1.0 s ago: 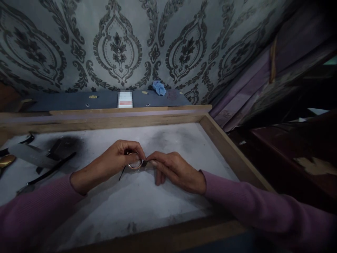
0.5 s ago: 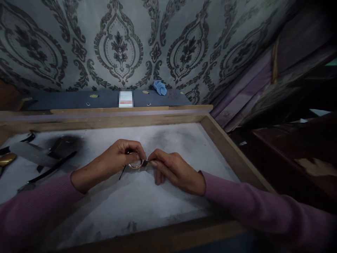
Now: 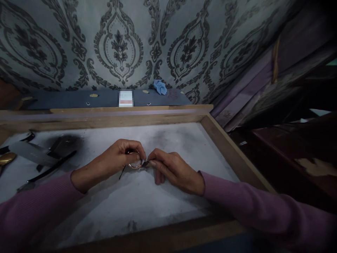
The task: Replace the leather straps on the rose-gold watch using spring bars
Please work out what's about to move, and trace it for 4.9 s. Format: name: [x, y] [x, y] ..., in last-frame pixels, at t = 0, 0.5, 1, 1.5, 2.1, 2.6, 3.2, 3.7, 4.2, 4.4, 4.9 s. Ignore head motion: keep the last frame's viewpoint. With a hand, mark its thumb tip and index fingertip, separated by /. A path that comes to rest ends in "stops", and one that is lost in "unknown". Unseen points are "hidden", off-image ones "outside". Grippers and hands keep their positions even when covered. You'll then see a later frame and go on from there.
left hand: [143, 159]/[144, 162] [144, 159]/[145, 162] [144, 163]/[146, 161] [146, 167]/[143, 159] stops

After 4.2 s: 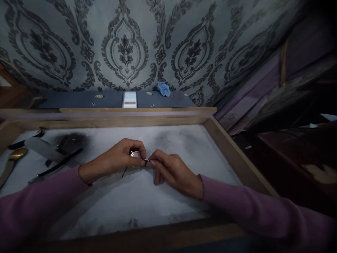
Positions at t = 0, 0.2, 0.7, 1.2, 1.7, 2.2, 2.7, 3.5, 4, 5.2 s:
right hand: [151, 162]/[151, 168] [151, 162]/[151, 168] [152, 163]/[150, 168] [151, 163]/[150, 167] [151, 161]/[151, 165] [151, 156]/[152, 163] [153, 158]/[154, 166] [151, 158]/[146, 165] [149, 161]/[147, 166] [155, 155]/[153, 157]

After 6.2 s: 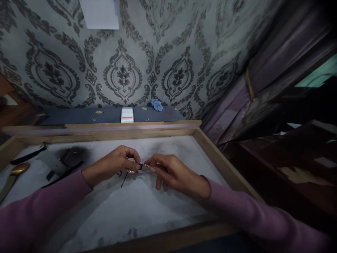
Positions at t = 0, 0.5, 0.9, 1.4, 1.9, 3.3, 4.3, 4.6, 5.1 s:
rose-gold watch: [132, 165] [130, 169] [130, 169] [129, 169] [130, 171] [131, 178] stops
left hand: [142, 168]/[139, 165] [139, 171]/[138, 169] [139, 171]/[139, 168] [139, 171]/[138, 168] [140, 173]/[139, 168] [143, 177]/[138, 182] [142, 176]/[137, 183] [133, 164]/[130, 168] [130, 169]/[128, 169]
right hand: [149, 168]/[146, 171] [147, 170]/[146, 171] [146, 171]/[148, 175] [145, 173]/[149, 177] [146, 172]/[151, 178] [147, 173]/[152, 179] [145, 173]/[146, 178] [146, 170]/[148, 175] [145, 170]/[150, 178]

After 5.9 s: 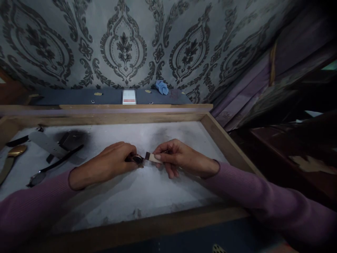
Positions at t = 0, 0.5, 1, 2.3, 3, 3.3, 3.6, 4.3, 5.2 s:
leather strap with beige lining: [155, 158] [155, 160] [154, 164] [152, 163] [152, 163] [151, 163] [151, 164] [151, 166] [151, 168]
left hand: [138, 164]/[133, 164] [140, 158]/[135, 162] [140, 162]/[136, 167] [141, 162]/[135, 170] [140, 165]/[136, 171] [141, 166]/[143, 166] [142, 167]/[142, 170] [143, 166]/[140, 173] [141, 169]/[138, 176]
right hand: [152, 158]/[155, 161] [152, 158]/[153, 162] [152, 163]/[152, 167] [149, 163]/[151, 167] [149, 163]/[151, 167] [149, 163]/[150, 167] [149, 164]/[151, 169] [148, 165]/[150, 169] [147, 167]/[151, 172]

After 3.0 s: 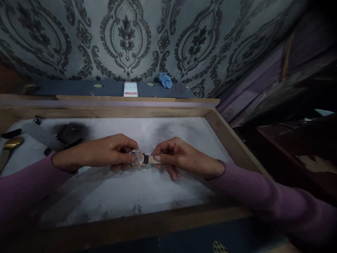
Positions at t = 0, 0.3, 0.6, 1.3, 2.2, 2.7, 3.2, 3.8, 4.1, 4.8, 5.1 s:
rose-gold watch: [136, 158] [136, 159] [136, 159] [135, 161] [136, 160] [134, 162] [127, 150] [126, 149] [128, 148] stops
leather strap with beige lining: [154, 160] [153, 159] [153, 160] [153, 162] [153, 164] [155, 163] [151, 148] [158, 144] [161, 143] stops
thin metal spring bar tool: hidden hidden hidden hidden hidden [151, 154] [162, 159] [149, 167] [150, 160] [151, 154] [151, 155]
left hand: [141, 160]/[137, 166] [143, 162]/[145, 162] [144, 163]/[143, 166] [145, 162]/[142, 169] [142, 165]/[139, 172] [144, 164]/[138, 169] [143, 148]/[136, 155] [142, 146]/[135, 152] [141, 147]/[136, 154] [143, 148]/[138, 156] [143, 149]/[137, 158]
right hand: [151, 159]/[152, 163] [151, 159]/[152, 163] [151, 160]/[153, 166] [150, 161]/[152, 165] [149, 163]/[153, 168] [151, 153]/[150, 162] [169, 156]/[156, 161] [157, 171]/[156, 178] [152, 160]/[154, 167] [152, 158]/[162, 165] [155, 153]/[155, 164]

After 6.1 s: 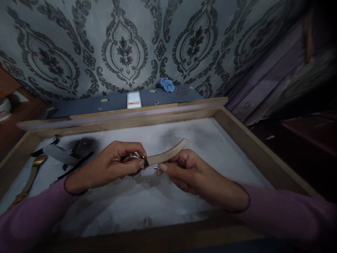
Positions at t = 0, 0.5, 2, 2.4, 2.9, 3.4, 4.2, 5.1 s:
leather strap with beige lining: [167, 155] [167, 156] [168, 157] [168, 156] [163, 153] [154, 164] [155, 170] [156, 171]
thin metal spring bar tool: [154, 167] [153, 168] [154, 169] [155, 168] [166, 172] [154, 154] [149, 162] [149, 161]
left hand: [147, 162]/[144, 171] [147, 162]/[144, 171] [146, 164]/[144, 172] [147, 163]/[144, 172] [145, 161]/[142, 169] [147, 166]/[145, 172] [152, 170]/[146, 177] [152, 172]/[147, 178]
right hand: [158, 166]/[160, 175] [158, 166]/[158, 175] [158, 168]/[161, 178] [157, 167]/[161, 177] [168, 170]/[173, 181] [156, 158]/[155, 158] [152, 162]/[165, 175] [152, 163]/[163, 176]

